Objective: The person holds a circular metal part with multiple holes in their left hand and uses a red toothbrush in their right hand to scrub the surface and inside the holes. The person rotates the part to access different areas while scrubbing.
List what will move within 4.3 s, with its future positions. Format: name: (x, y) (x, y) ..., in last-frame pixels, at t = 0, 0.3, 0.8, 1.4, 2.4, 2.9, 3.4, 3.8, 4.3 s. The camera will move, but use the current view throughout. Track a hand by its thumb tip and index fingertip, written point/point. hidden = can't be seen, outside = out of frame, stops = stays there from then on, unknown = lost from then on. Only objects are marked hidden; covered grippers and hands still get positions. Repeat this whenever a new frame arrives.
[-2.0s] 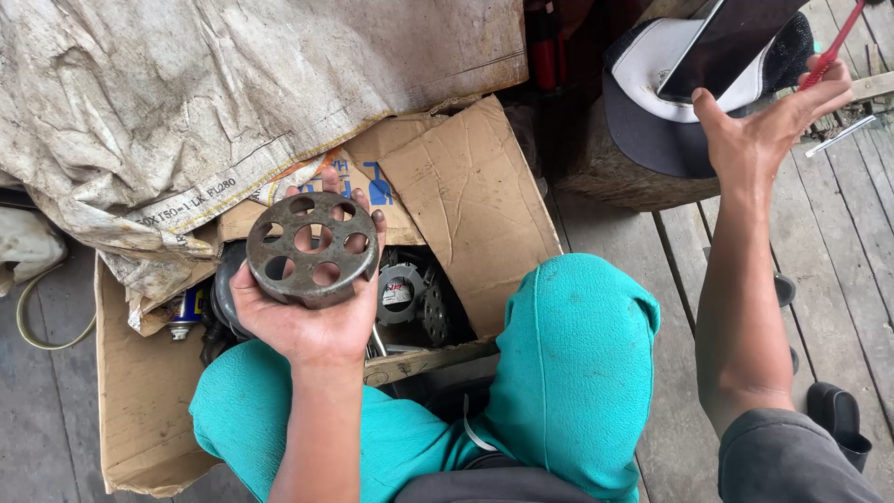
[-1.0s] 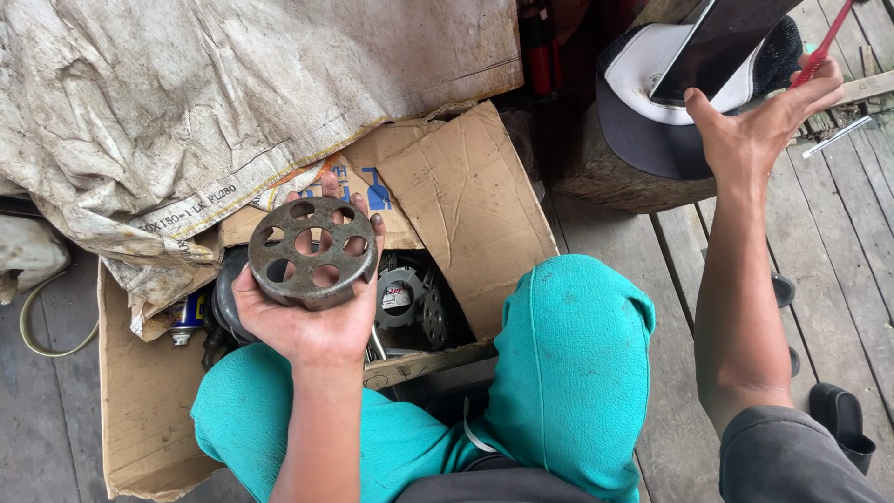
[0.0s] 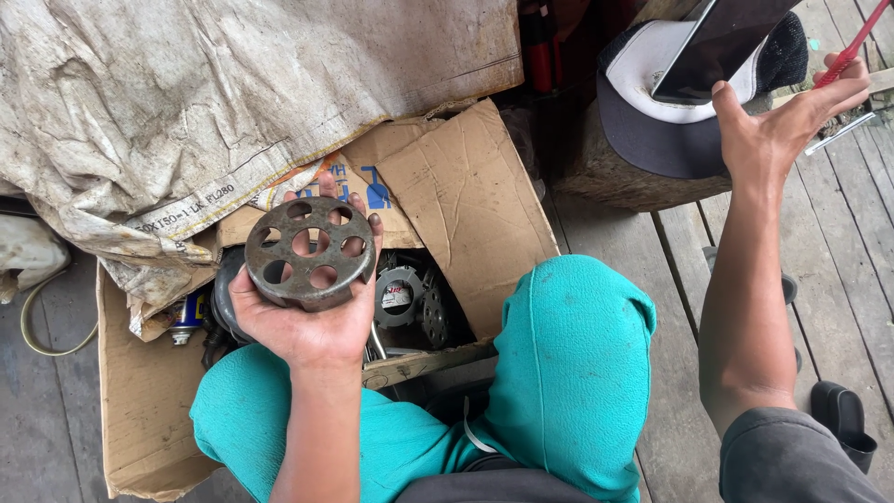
red toothbrush: (856, 45) (844, 47) (836, 45) (833, 43) (829, 46) (816, 39) (855, 48) (847, 44) (827, 49)
right hand: (722, 84)/(834, 57) (715, 91)/(822, 59) (699, 89)/(813, 56) (695, 84)/(814, 48) (692, 85)/(810, 50) (679, 79)/(796, 45) (725, 82)/(845, 52) (716, 72)/(837, 43) (693, 93)/(808, 55)

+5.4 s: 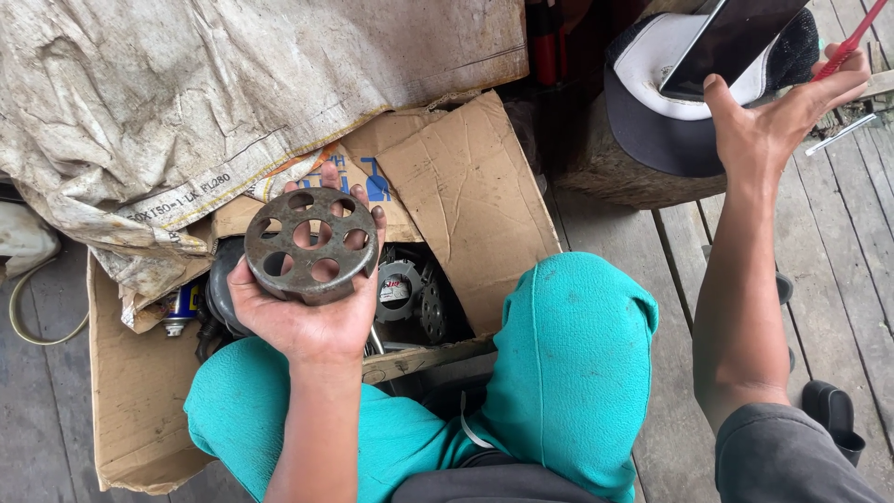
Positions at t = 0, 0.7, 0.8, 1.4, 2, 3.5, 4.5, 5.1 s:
red toothbrush: (852, 41) (834, 37) (845, 43) (856, 43) (862, 43) (850, 47) (867, 43) (825, 37)
right hand: (714, 79)/(836, 43) (694, 79)/(818, 37) (705, 88)/(831, 47) (719, 78)/(845, 44) (730, 78)/(852, 44) (713, 88)/(838, 50) (728, 78)/(862, 43) (692, 72)/(820, 24)

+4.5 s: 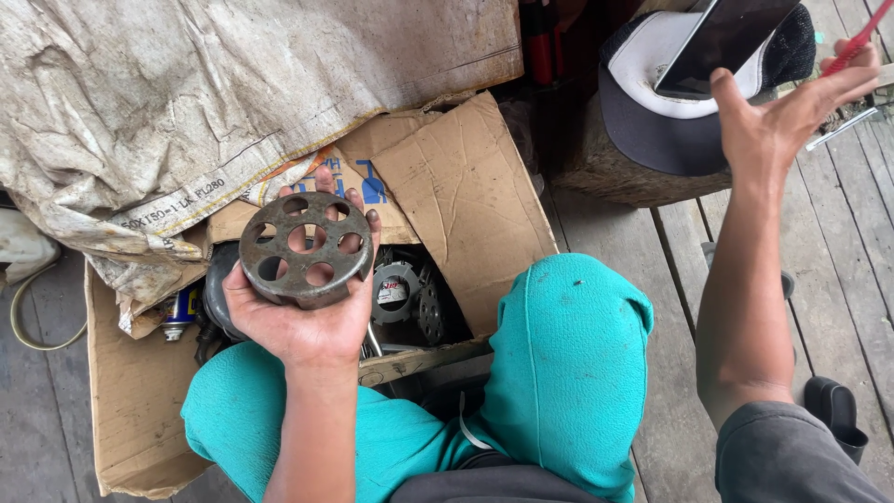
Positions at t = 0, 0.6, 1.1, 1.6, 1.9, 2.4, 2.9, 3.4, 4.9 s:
red toothbrush: (860, 38) (818, 32) (821, 35) (851, 44) (835, 44) (866, 39) (865, 43) (831, 36) (428, 258)
left hand: (247, 256)/(290, 194) (240, 257)/(281, 195) (242, 259)/(281, 196) (252, 254)/(290, 194) (251, 253)/(292, 195) (251, 256)/(289, 196) (251, 255)/(290, 196) (244, 258)/(286, 195) (233, 272)/(290, 180)
right hand: (722, 74)/(856, 37) (685, 69)/(813, 19) (683, 72)/(815, 21) (717, 80)/(841, 47) (703, 85)/(819, 51) (733, 66)/(863, 36) (731, 73)/(863, 39) (697, 62)/(827, 23) (494, 261)/(484, 252)

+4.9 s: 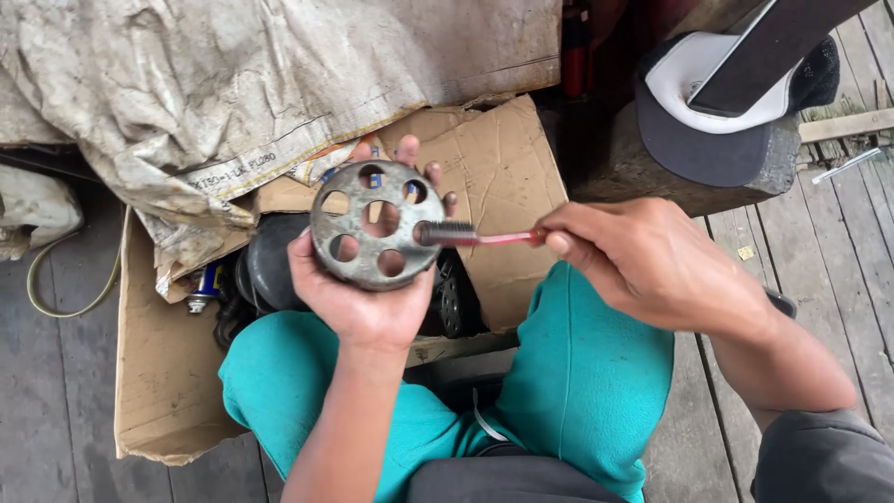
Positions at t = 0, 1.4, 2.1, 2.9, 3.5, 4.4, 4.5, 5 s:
round metal drum with holes: (379, 224) (385, 240) (441, 258) (444, 245) (441, 244) (391, 233) (378, 233) (367, 231)
red toothbrush: (486, 238) (445, 289) (484, 235) (513, 250) (521, 232) (653, 66) (831, 78) (851, 76)
left hand: (310, 231)/(366, 152) (306, 248)/(374, 153) (365, 247)/(446, 177) (392, 243)/(445, 165) (389, 245)/(440, 166) (333, 242)/(382, 151) (320, 242)/(368, 151) (304, 235)/(353, 151)
right hand: (553, 243)/(539, 237) (498, 297)/(523, 304) (560, 254)/(561, 265) (559, 268)/(578, 270) (555, 243)/(569, 243) (681, 101)/(662, 129) (787, 65)/(803, 83) (754, 91)/(825, 83)

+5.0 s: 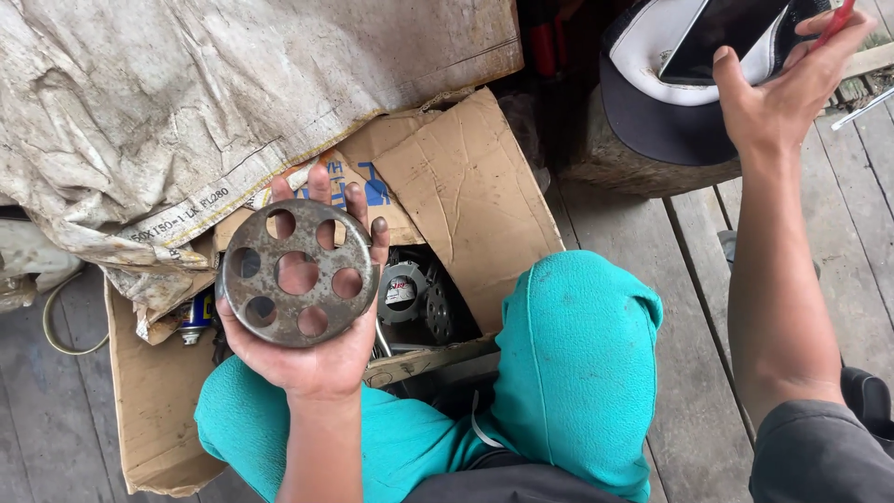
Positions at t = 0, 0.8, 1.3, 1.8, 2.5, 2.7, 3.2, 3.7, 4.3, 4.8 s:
left hand: (220, 293)/(278, 188) (227, 290)/(281, 190) stops
right hand: (729, 52)/(808, 34) (745, 46)/(817, 33) (727, 50)/(816, 24) (735, 53)/(819, 25) (723, 64)/(817, 35) (720, 53)/(825, 18) (711, 67)/(817, 41) (706, 71)/(809, 45) (725, 51)/(835, 12) (695, 56)/(811, 26)

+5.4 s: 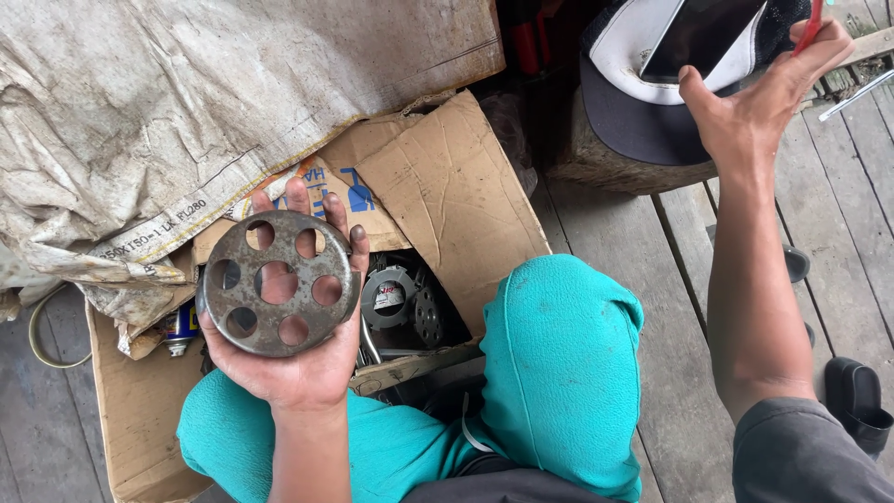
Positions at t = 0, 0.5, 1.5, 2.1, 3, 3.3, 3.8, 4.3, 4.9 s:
red toothbrush: (812, 27) (827, 24) (796, 20) (831, 24) (830, 32) (830, 34) (827, 34) (808, 27) (800, 20)
right hand: (684, 70)/(792, 39) (707, 60)/(806, 32) (675, 51)/(779, 18) (717, 53)/(815, 21) (722, 63)/(818, 32) (720, 65)/(816, 34) (717, 68)/(818, 32) (675, 56)/(790, 30) (674, 53)/(786, 16)

